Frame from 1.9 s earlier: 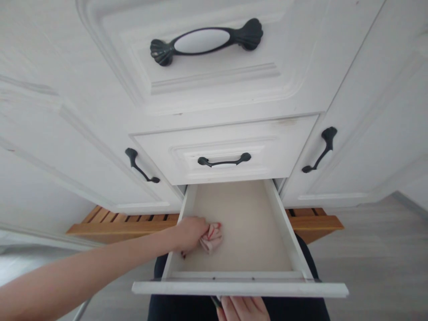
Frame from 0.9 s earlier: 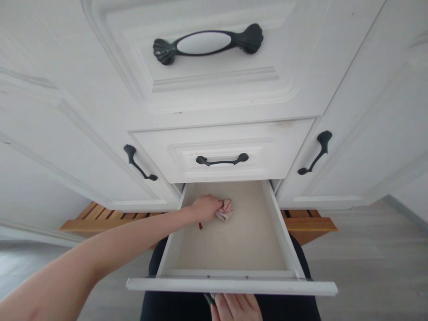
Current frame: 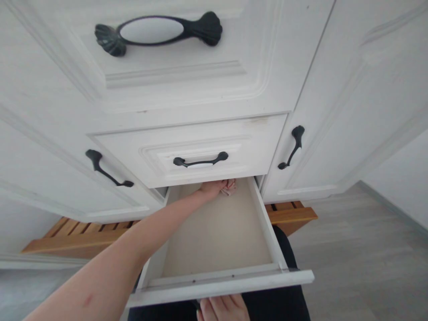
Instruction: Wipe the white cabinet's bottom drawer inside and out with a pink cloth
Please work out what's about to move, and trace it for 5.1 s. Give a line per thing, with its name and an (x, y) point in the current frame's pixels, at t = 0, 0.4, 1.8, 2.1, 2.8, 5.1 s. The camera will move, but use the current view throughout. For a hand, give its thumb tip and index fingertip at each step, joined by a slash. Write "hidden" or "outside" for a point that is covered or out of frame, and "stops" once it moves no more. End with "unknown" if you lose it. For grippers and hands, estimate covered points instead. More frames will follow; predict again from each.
pink cloth: (228, 186) (236, 224) (260, 246) (260, 253) (191, 218) (274, 256)
left hand: (226, 184)/(230, 185) (226, 224)/(229, 225) (251, 247)/(254, 246) (243, 260)/(251, 260) (180, 234)/(191, 220) (265, 267)/(269, 261)

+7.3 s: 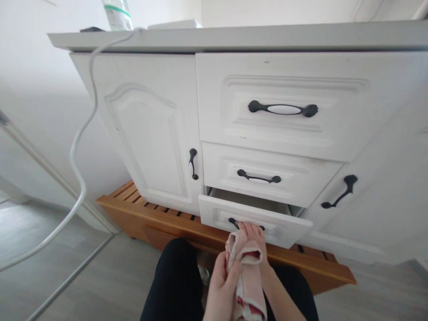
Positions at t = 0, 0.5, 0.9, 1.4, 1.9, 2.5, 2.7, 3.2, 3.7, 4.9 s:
pink cloth: (246, 272) (210, 235) (207, 197) (252, 206) (309, 224) (209, 205) (222, 207) (255, 208) hidden (225, 219)
white drawer with black handle: (249, 224) (248, 213) stops
left hand: (238, 260)/(237, 253) (208, 228)/(203, 228) (207, 197)/(202, 197) (257, 211)/(255, 207) (309, 234)/(314, 231) (210, 210)/(204, 208) (221, 204)/(216, 204) (257, 208)/(248, 204) unknown
right hand: (240, 231)/(237, 225) (243, 222)/(238, 212) (244, 222)/(239, 212) outside/(224, 294) outside/(233, 296) outside/(227, 307) outside/(228, 308) outside/(226, 312) outside/(228, 308) outside/(227, 320)

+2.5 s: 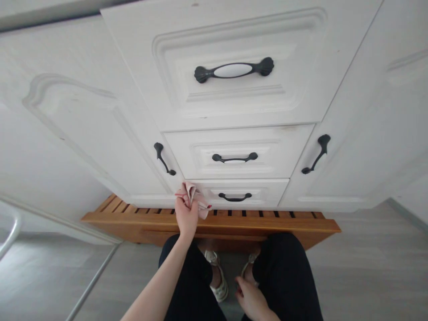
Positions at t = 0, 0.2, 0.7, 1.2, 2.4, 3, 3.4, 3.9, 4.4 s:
pink cloth: (194, 198) (209, 197) (242, 190) hidden (217, 207) (264, 208) (278, 203) (331, 231) (248, 244)
left hand: (196, 203)/(190, 203) (208, 194)/(202, 196) (244, 190)/(234, 188) unknown
right hand: (240, 293)/(234, 281) (241, 294)/(235, 282) (241, 294)/(234, 286) (244, 295)/(235, 283) (241, 298)/(235, 293) (241, 299)/(234, 287) (239, 296)/(233, 286) (248, 278)/(242, 269) (256, 259)/(255, 249)

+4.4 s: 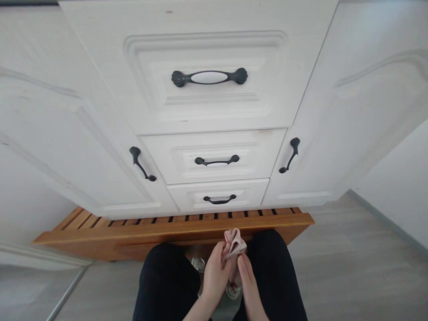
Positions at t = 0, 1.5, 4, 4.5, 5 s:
pink cloth: (233, 245) (226, 273) hidden hidden (240, 278)
white drawer with black handle: (217, 158) (217, 158) (217, 158) (212, 158) (213, 183)
left hand: (231, 259)/(234, 250) (211, 273)/(212, 251) (230, 164)/(228, 166) (230, 164)/(228, 166) (232, 200)/(233, 195)
right hand: (241, 260)/(240, 250) (245, 265)/(227, 253) unknown

